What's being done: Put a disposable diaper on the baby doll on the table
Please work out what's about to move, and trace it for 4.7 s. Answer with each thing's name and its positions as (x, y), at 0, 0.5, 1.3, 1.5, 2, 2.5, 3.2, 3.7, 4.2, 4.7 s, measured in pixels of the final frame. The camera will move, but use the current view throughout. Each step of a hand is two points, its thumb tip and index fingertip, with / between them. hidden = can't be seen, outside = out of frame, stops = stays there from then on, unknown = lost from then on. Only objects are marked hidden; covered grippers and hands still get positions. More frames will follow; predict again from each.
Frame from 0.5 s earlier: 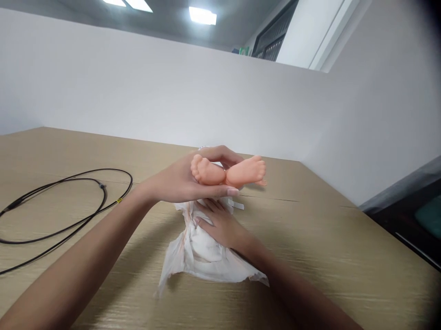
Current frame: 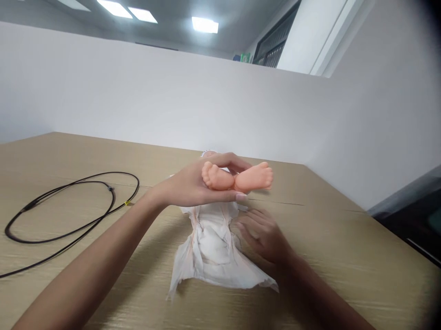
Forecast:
baby doll in white outfit: (215, 177) (217, 178) (217, 178) (217, 179) (216, 180) (217, 181) (219, 185) (216, 190) (214, 189) (217, 205)
left hand: (247, 202)/(253, 176) (245, 205)/(252, 180) (246, 204)/(252, 183) (249, 205)/(255, 183) (246, 208)/(250, 183) (242, 210)/(246, 184) (251, 242)/(259, 215) (199, 259)/(211, 238) (172, 268)/(201, 253) unknown
right hand: (240, 224)/(236, 229) (238, 270)/(221, 243) (240, 269)/(226, 241) (228, 246)/(221, 218) (221, 237)/(214, 215) (224, 233)/(217, 215) (234, 229)/(249, 204) (260, 232)/(251, 230) (251, 246)/(246, 249) (254, 254)/(238, 242)

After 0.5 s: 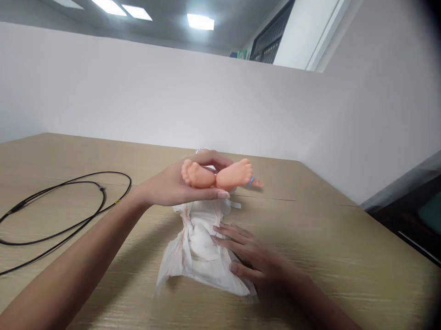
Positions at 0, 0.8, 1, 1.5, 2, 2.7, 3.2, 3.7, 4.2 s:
baby doll in white outfit: (207, 174) (207, 174) (207, 175) (206, 177) (207, 178) (210, 181) (208, 187) (207, 186) (209, 201)
left hand: (229, 199)/(237, 175) (229, 199)/(237, 177) (231, 199)/(239, 177) (230, 202)/(235, 177) (227, 205)/(233, 179) (236, 236)/(245, 209) (186, 255)/(199, 234) (161, 266)/(191, 250) unknown
right hand: (228, 266)/(212, 240) (230, 264)/(216, 237) (219, 242)/(211, 214) (213, 233)/(206, 212) (215, 230)/(209, 212) (223, 224)/(238, 200) (249, 227)/(240, 225) (242, 242)/(237, 245) (244, 250)/(229, 237)

